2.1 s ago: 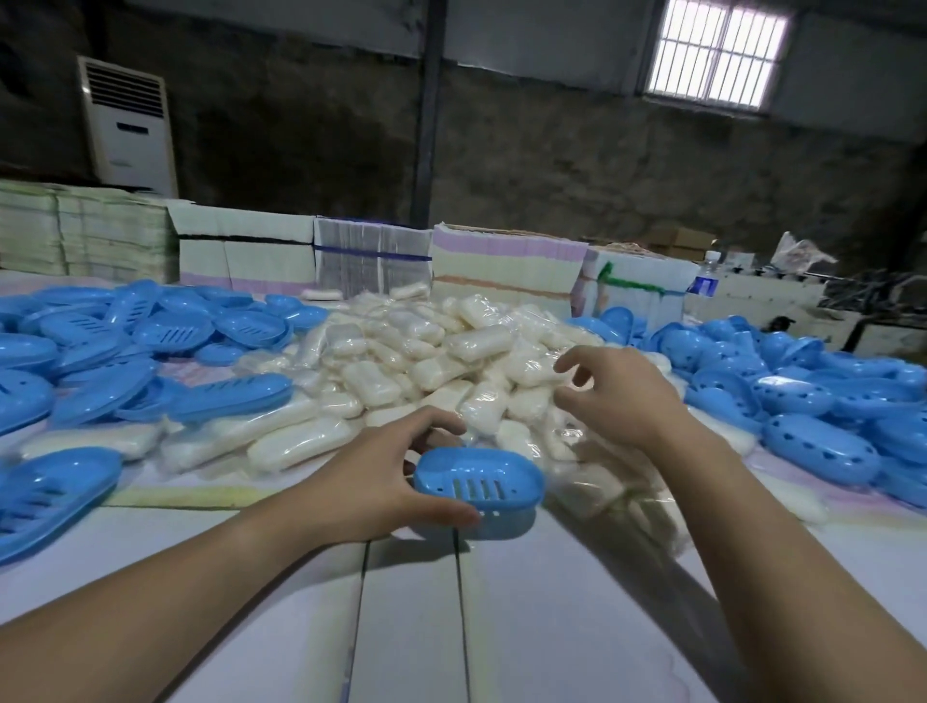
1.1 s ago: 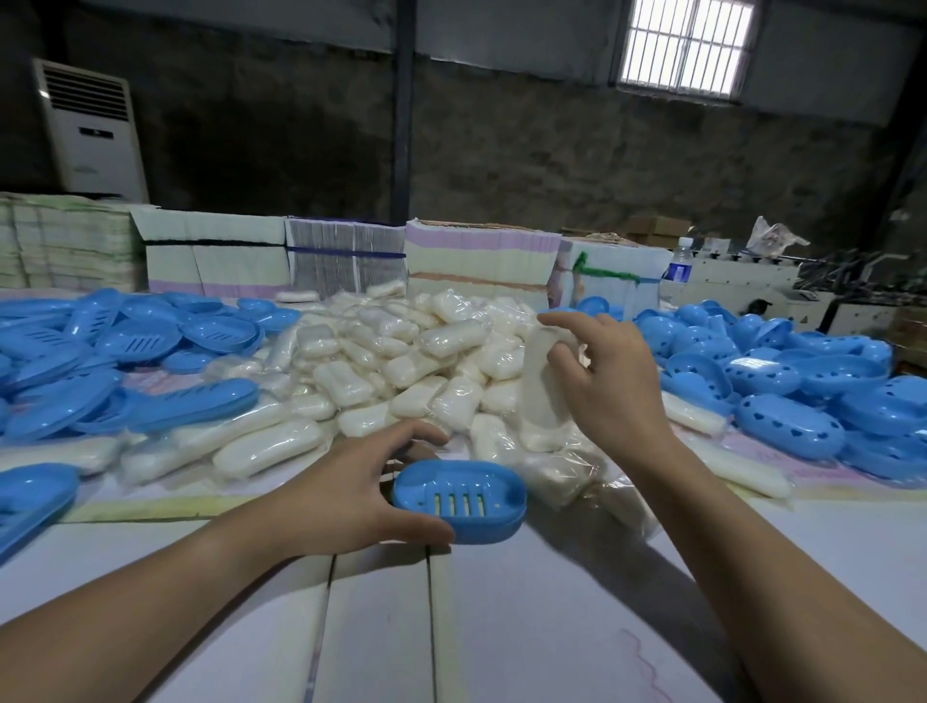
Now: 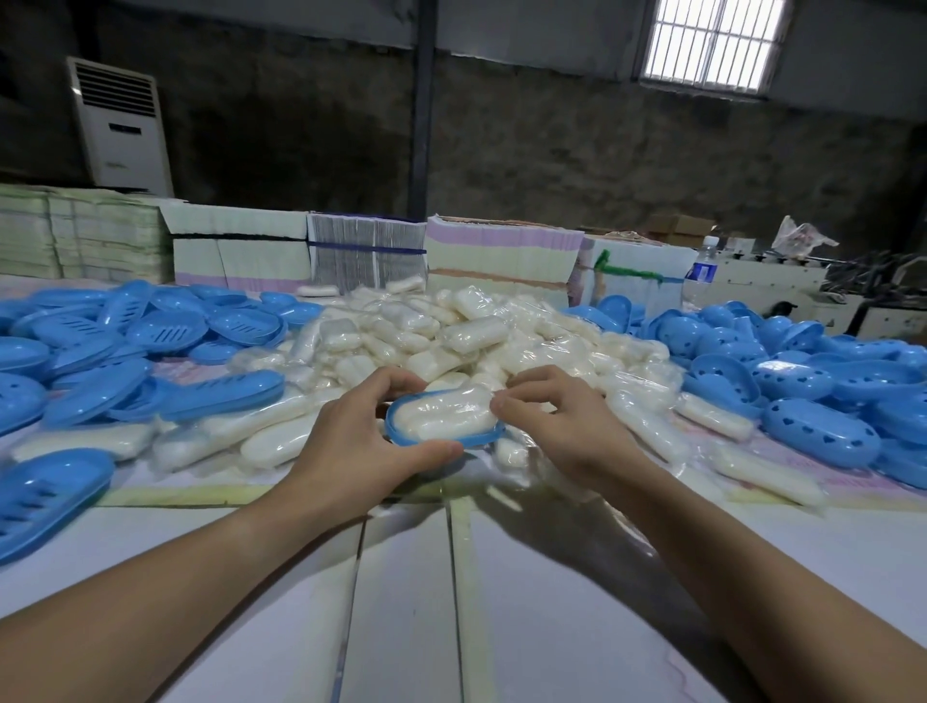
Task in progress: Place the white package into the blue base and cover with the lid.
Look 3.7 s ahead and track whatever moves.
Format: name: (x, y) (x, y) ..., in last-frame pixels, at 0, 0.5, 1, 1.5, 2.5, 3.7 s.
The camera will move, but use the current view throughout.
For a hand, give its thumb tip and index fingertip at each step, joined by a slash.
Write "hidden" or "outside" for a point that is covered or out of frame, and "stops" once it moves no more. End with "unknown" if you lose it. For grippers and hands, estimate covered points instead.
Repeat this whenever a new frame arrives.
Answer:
blue slotted soap dish base: (443, 426) (517, 513) (555, 509) (568, 519) (464, 418) (429, 408)
white wrapped soap bar: (446, 413) (494, 498) (503, 500) (504, 501) hidden hidden
blue perforated soap dish lid: (820, 432) (820, 432) (825, 423) (823, 401) (471, 396) (446, 395)
left hand: (455, 449)/(428, 389) (472, 552)/(487, 454) (473, 566)/(494, 442) (475, 569)/(491, 449) (462, 426)/(429, 379) (441, 375)/(460, 378)
right hand: (490, 400)/(486, 412) (628, 337)/(618, 326) (782, 439)/(812, 410) (771, 409)/(825, 390) (459, 405)/(455, 368) (450, 392)/(440, 372)

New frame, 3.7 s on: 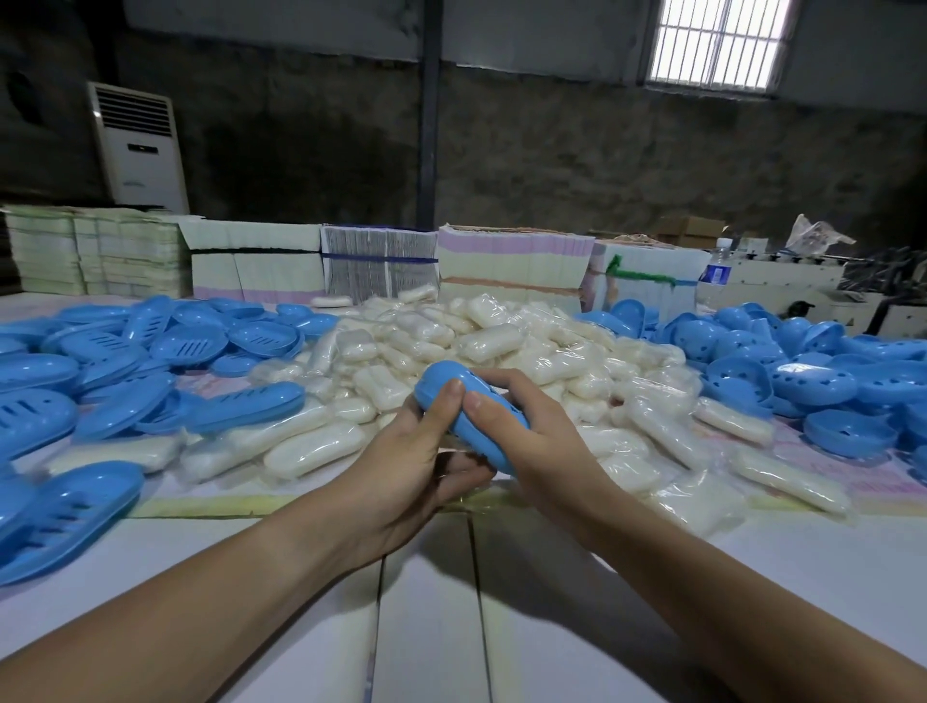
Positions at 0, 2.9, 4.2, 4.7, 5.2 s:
blue slotted soap dish base: (463, 422) outside stops
blue perforated soap dish lid: (475, 407) outside stops
blue slotted soap dish base: (243, 407) hidden (281, 396) (460, 439) (502, 505)
left hand: (461, 385)/(478, 387) (458, 404)/(484, 445) (298, 410)/(311, 387) (451, 387)/(456, 371) (485, 543)/(495, 445)
right hand: (470, 402)/(459, 381) (618, 378)/(607, 376) (451, 442)/(429, 427) (542, 379)/(532, 362) (514, 454)/(556, 448)

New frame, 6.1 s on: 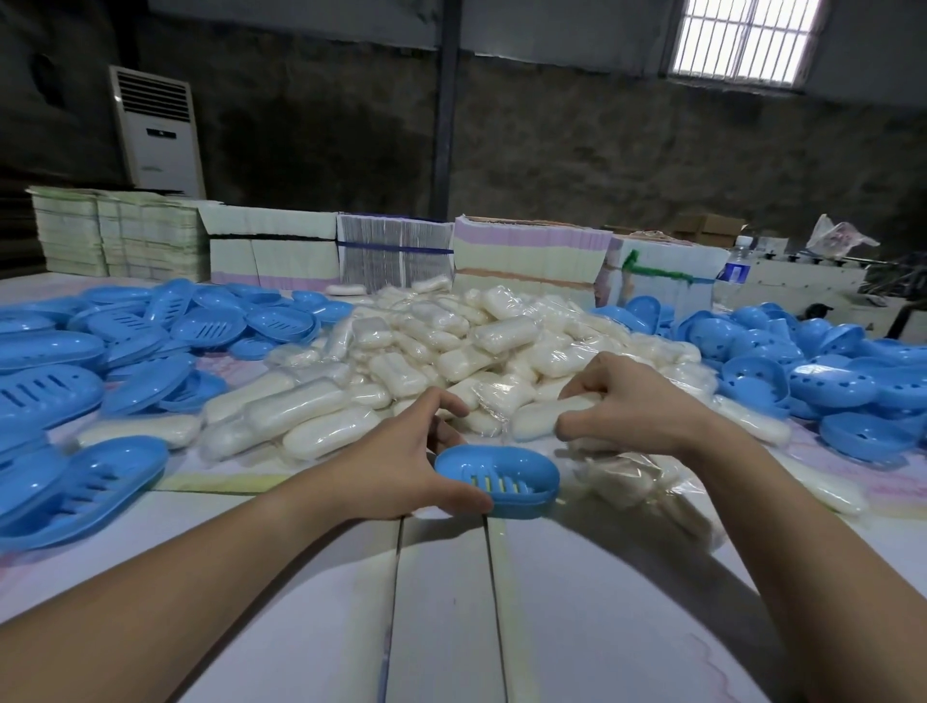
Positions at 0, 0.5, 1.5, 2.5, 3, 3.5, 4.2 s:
white wrapped soap bar: (550, 419) (486, 462) (491, 456) (486, 457) (495, 460) (495, 460) (504, 458)
blue perforated soap dish lid: (753, 381) (753, 381) (753, 381) (753, 381) (753, 381) (752, 378) (565, 369)
left hand: (491, 507)/(475, 417) (492, 506)/(472, 434) (477, 491)/(451, 438) (481, 497)/(474, 439) (481, 508)/(482, 441) (477, 516)/(477, 442) (493, 508)/(482, 426)
right hand: (557, 428)/(561, 418) (529, 449)/(523, 433) (543, 492)/(526, 457) (521, 456)/(526, 435) (767, 405)/(766, 382) (768, 391)/(777, 410) (601, 341)/(583, 298)

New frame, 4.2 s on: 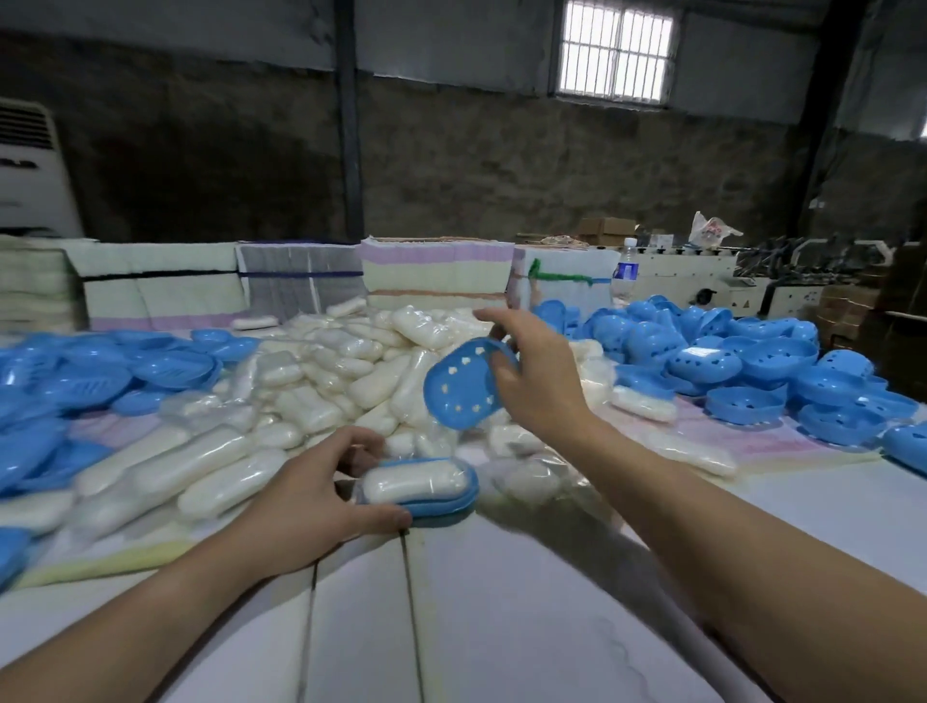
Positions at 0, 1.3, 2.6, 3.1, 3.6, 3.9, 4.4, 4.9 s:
blue slotted soap dish base: (419, 496) (417, 497) (386, 484) (372, 432) (370, 432) (371, 431) (367, 422) (366, 424)
white wrapped soap bar: (414, 481) (373, 496) (357, 475) (361, 403) (362, 406) (363, 405) (364, 398) hidden
blue perforated soap dish lid: (469, 383) (402, 476) (378, 468) (382, 423) stops
left hand: (405, 534)/(392, 452) (384, 514)/(385, 440) (385, 501)/(368, 415) (376, 414)/(389, 378) (385, 436)/(390, 383) (384, 436)/(375, 375) (369, 419)/(367, 389) (368, 421)/(362, 392)
right hand: (497, 352)/(475, 314) (420, 503)/(396, 443) (390, 491)/(369, 420) (388, 430)/(390, 369) (388, 429)/(390, 364) (392, 431)/(386, 368) (393, 419)/(388, 361) (392, 422)/(383, 367)

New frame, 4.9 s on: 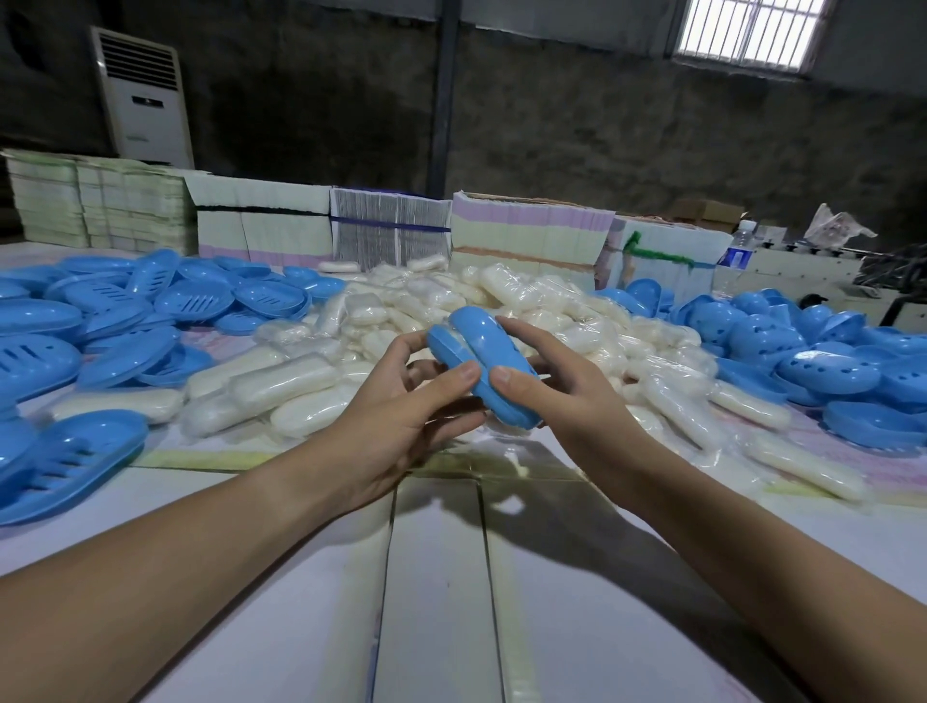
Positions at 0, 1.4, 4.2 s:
blue slotted soap dish base: (463, 371) (484, 392) outside
blue perforated soap dish lid: (495, 362) (496, 376) outside
left hand: (469, 367)/(458, 339) (481, 386)/(489, 368) (436, 412)/(469, 412)
right hand: (494, 371)/(488, 315) (479, 429)/(478, 327) (587, 359)/(587, 371)

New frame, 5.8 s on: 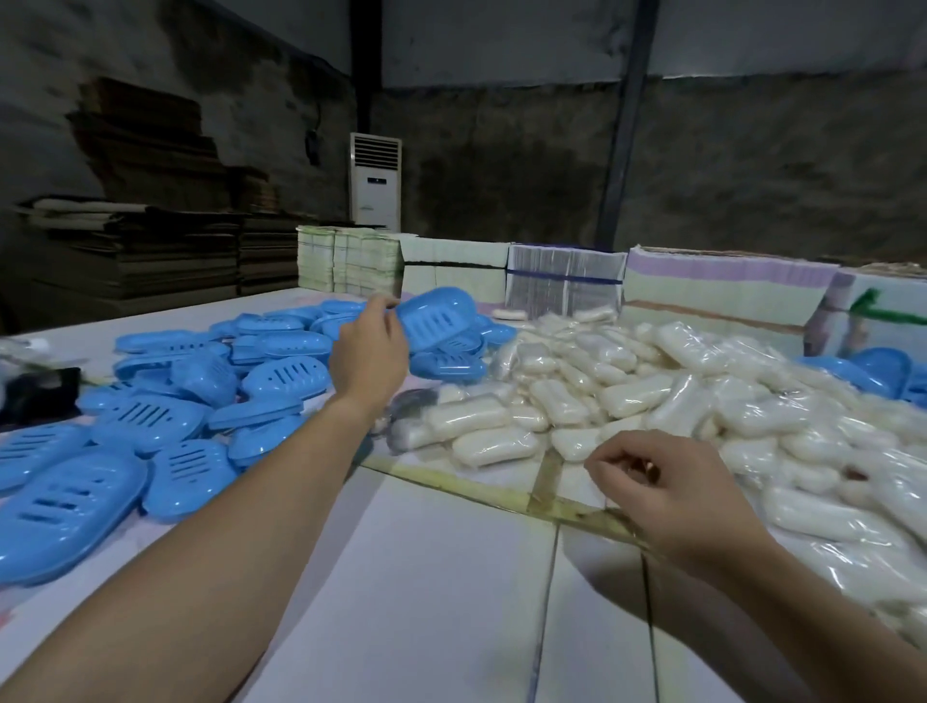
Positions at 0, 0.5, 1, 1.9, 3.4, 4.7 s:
blue slotted soap dish base: (432, 319) (610, 520) (627, 541) (644, 519) stops
white wrapped soap bar: hidden hidden (655, 462) (634, 490) (644, 504) (650, 508)
blue perforated soap dish lid: outside outside outside outside outside (656, 458)
left hand: (385, 308)/(397, 308) (583, 458)/(608, 476) (603, 562)/(637, 507) (631, 536)/(634, 475) (634, 549)/(630, 473) (644, 549)/(638, 439)
right hand: (599, 472)/(585, 473) (722, 418)/(713, 402) (644, 453)/(668, 432) (660, 465)/(659, 436) outside (736, 444)/(715, 451)

